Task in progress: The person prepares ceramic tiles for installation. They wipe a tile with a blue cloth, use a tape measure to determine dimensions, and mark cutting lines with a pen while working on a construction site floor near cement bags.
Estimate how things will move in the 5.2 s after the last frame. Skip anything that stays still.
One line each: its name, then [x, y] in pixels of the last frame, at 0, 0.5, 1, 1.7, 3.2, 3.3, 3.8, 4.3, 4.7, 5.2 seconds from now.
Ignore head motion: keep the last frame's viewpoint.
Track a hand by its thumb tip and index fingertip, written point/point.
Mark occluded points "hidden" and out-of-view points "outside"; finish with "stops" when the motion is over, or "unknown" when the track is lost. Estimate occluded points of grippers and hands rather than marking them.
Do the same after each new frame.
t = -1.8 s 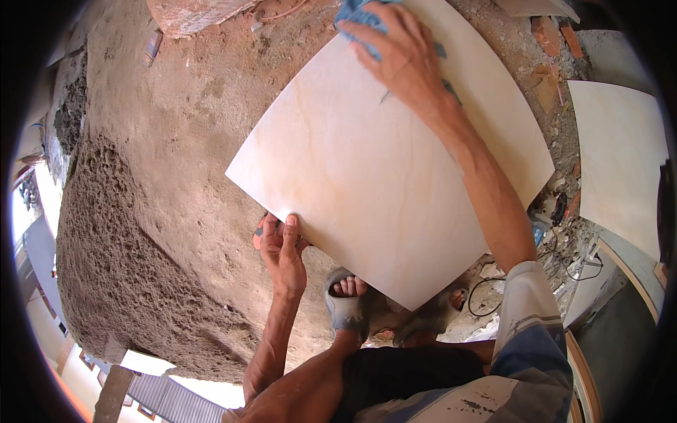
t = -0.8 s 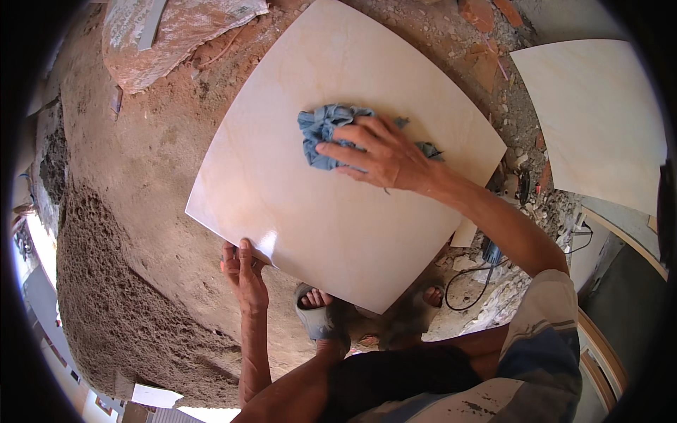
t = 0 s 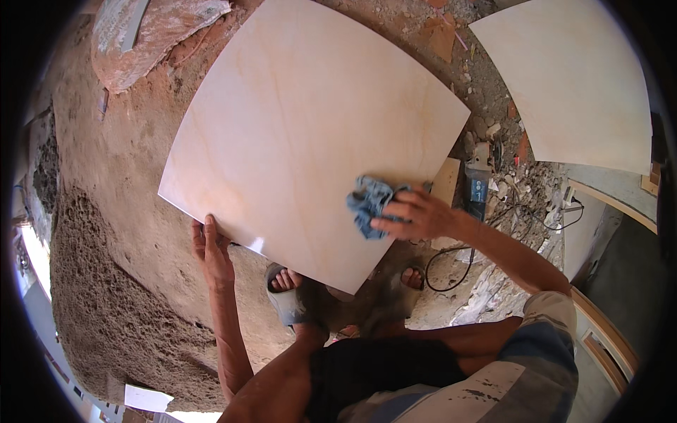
cream marbled ceramic tile: [312, 137] [312, 152] [301, 148] [294, 156] [306, 140] [312, 137] [315, 142] [316, 143] [316, 143] [324, 151]
blue cloth: [372, 205] [349, 248] [301, 211] [220, 112] [405, 108] [447, 80] [495, 85] [514, 142] stops
left hand: [207, 219]/[210, 212] [208, 214]/[211, 208] [195, 218]/[209, 204] [176, 235]/[216, 205] [208, 218]/[209, 209] [209, 213]/[211, 205] [198, 218]/[200, 213] [179, 162]/[158, 151] [207, 96]/[194, 99] [202, 121]/[201, 130]
right hand: [392, 222]/[378, 215] [375, 257]/[355, 260] [314, 235]/[289, 243] [194, 187]/[173, 182] [408, 155]/[399, 134] [432, 121]/[433, 96] [507, 104]/[511, 87] [494, 143]/[501, 137] [435, 174]/[427, 178] [443, 164]/[438, 169]

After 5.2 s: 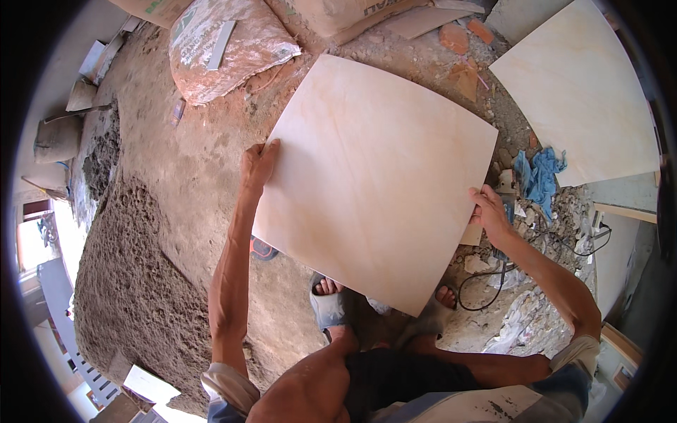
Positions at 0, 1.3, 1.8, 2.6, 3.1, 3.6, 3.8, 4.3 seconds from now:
cream marbled ceramic tile: [376, 180] [588, 94] [601, 127] [576, 101] [582, 158] [398, 180] [392, 178] [378, 183]
right hand: [473, 189]/[470, 194] [469, 120]/[463, 131] [472, 125]/[465, 137] [473, 128]/[467, 141] [479, 119]/[475, 132] [476, 90]/[479, 102] [462, 86]/[471, 98] [437, 89]/[444, 99]

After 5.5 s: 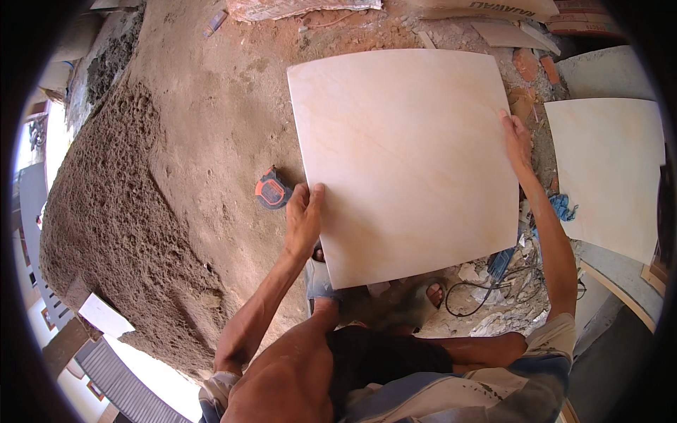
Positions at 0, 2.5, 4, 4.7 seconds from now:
orange and black tape measure: [272, 190] [271, 183] [386, 72] [448, 59]
black marker pen with white cap: hidden hidden [397, 45] [465, 42]
left hand: [322, 183]/[325, 190] [255, 191]/[257, 170] [267, 134]/[276, 140] [268, 132]/[269, 135]

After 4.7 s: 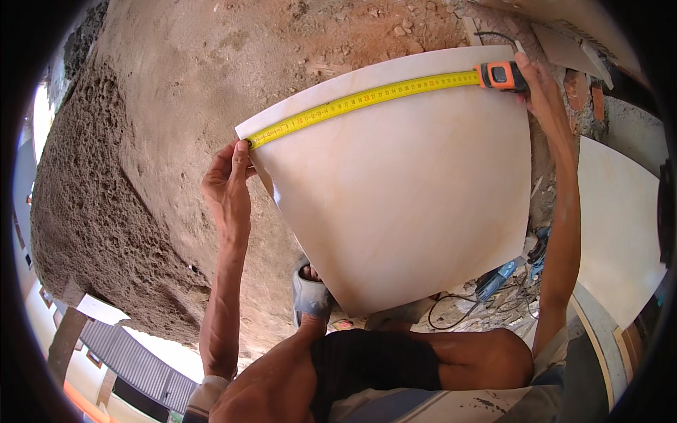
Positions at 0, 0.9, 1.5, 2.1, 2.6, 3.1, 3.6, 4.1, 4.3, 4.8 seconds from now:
orange and black tape measure: [501, 76] [505, 66] [547, 90] [547, 90] [547, 90] [547, 90] [547, 90] [507, 67] stops
black marker pen with white cap: [521, 51] [528, 56] [499, 177] [428, 186] [531, 197] [516, 210] [571, 164] [540, 150] [508, 123] [498, 113]
left hand: [242, 144]/[246, 141] [237, 144]/[240, 140] [474, 146]/[472, 116] [359, 167]/[372, 127] [424, 168]/[426, 146] [418, 164]/[426, 158] [471, 144]/[462, 143] [436, 81]/[421, 63] [437, 76]/[422, 63] [440, 72]/[430, 64]
right hand: [518, 59]/[520, 72] [502, 82]/[526, 43] [519, 167]/[483, 177] [438, 205]/[454, 192] [572, 222]/[571, 185] [537, 239]/[553, 214] [585, 166]/[604, 130] [532, 126]/[525, 102] [492, 103]/[487, 88] [472, 93]/[471, 80]

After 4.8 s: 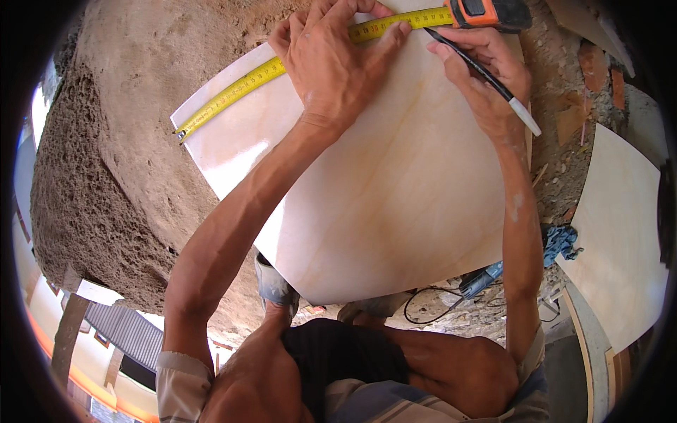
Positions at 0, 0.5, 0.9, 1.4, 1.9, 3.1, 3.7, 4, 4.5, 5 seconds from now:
orange and black tape measure: [487, 13] [484, 10] [485, 10] [485, 10] [485, 10] [504, 271] [500, 265] [499, 267] [495, 272] [494, 276]
black marker pen with white cap: [482, 76] [484, 70] [484, 71] [481, 71] [507, 88] [519, 276] [513, 272] [513, 272] [512, 296] [461, 289]
left hand: [395, 24]/[380, 14] [398, 27]/[378, 17] [401, 27]/[379, 18] [400, 26]/[379, 19] [400, 26]/[381, 18] [426, 259]/[428, 248] [428, 253]/[431, 245] [428, 255]/[436, 247] [421, 258]/[442, 255] [419, 262]/[448, 262]
right hand: [444, 49]/[443, 33] [438, 37]/[448, 46] [436, 38]/[447, 46] [435, 37]/[444, 44] [487, 47]/[482, 38] [506, 257]/[526, 248] [501, 255]/[517, 246] [501, 255]/[516, 247] [504, 265]/[523, 263] [453, 270]/[465, 262]

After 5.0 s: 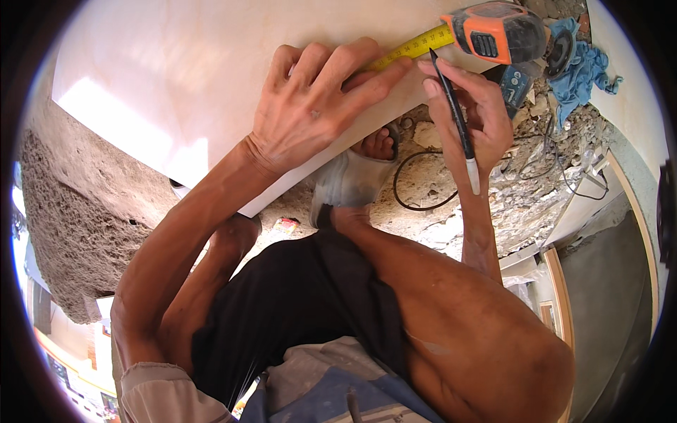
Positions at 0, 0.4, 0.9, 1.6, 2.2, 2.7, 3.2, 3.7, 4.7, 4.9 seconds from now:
orange and black tape measure: [495, 34] [495, 35] [494, 36] [495, 36] [494, 37] [497, 42] [539, 94] [586, 39] [586, 49] [586, 49]
black marker pen with white cap: [457, 118] [475, 119] [472, 115] [471, 114] [526, 180] [526, 91] [549, 143] [586, 58] [642, 236] [601, 226]
left hand: [357, 88]/[405, 66] [359, 91]/[409, 64] [361, 93]/[406, 66] [358, 93]/[406, 65] [357, 92]/[404, 63] [368, 77]/[383, 58] [384, 104]/[454, 92] unknown
right hand: [426, 85]/[442, 65] [430, 75]/[444, 79] [430, 69]/[443, 77] [429, 69]/[442, 78] [522, 129]/[537, 102] [478, 59]/[514, 11] [504, 119]/[553, 86] [570, 25]/[602, 47] unknown

